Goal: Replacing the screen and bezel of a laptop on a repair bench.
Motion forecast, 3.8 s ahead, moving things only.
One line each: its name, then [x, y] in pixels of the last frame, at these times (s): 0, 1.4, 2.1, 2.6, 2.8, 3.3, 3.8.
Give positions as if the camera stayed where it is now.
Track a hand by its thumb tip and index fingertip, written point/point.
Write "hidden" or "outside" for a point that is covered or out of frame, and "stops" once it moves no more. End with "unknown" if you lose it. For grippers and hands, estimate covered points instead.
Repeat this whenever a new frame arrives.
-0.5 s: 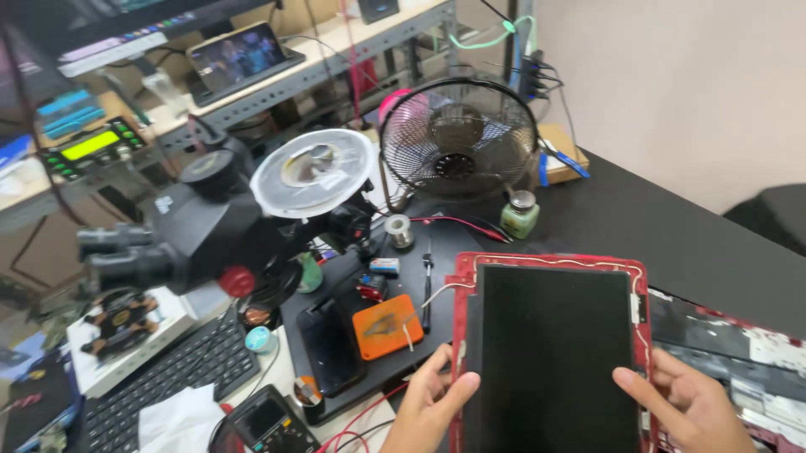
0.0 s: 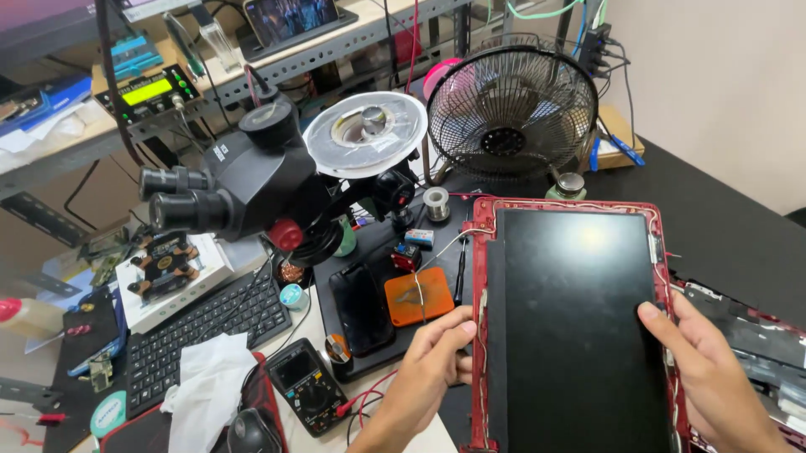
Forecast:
laptop screen in red lid: [579, 337] [569, 345] [575, 347] [575, 344] [578, 347] [583, 356] [597, 352]
left hand: [468, 326]/[488, 319] [473, 329]/[478, 350] [478, 333]/[479, 352] [481, 341]/[489, 348] [485, 342]/[495, 346] [503, 371]/[512, 367] [536, 445]/[543, 358]
right hand: [648, 309]/[627, 284] [640, 321]/[626, 296] [645, 323]/[631, 299] [644, 323]/[626, 300] [645, 319]/[629, 300] [636, 328]/[620, 315] [642, 314]/[618, 310]

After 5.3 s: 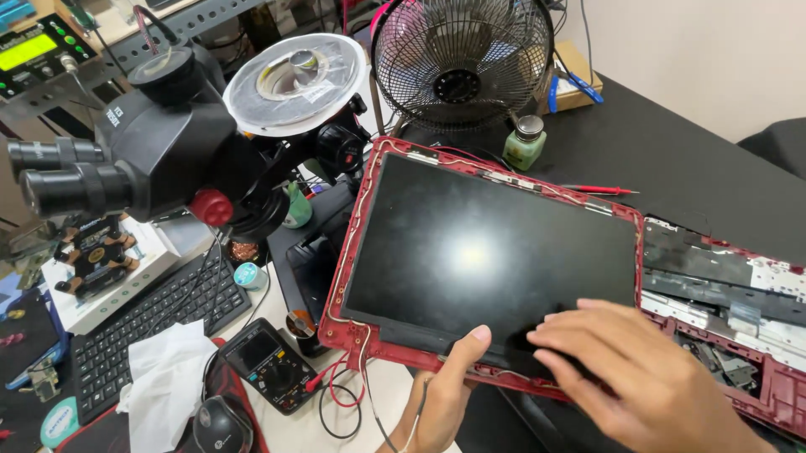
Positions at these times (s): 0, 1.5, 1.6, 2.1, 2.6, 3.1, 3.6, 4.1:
laptop screen in red lid: [489, 267] [447, 265] [449, 266] [444, 272] [438, 268] [450, 265] [453, 261] [460, 262]
left hand: [477, 338]/[495, 337] [462, 339]/[476, 313] [491, 386]/[497, 354] [490, 365]/[484, 355] [480, 358]/[476, 345] [472, 354]/[464, 329] stops
right hand: [550, 363]/[546, 335] [560, 372]/[562, 337] [561, 378]/[558, 345] [573, 395]/[542, 369] [587, 377]/[577, 359] [597, 389]/[617, 344] [614, 391]/[611, 376] [601, 426]/[595, 380]

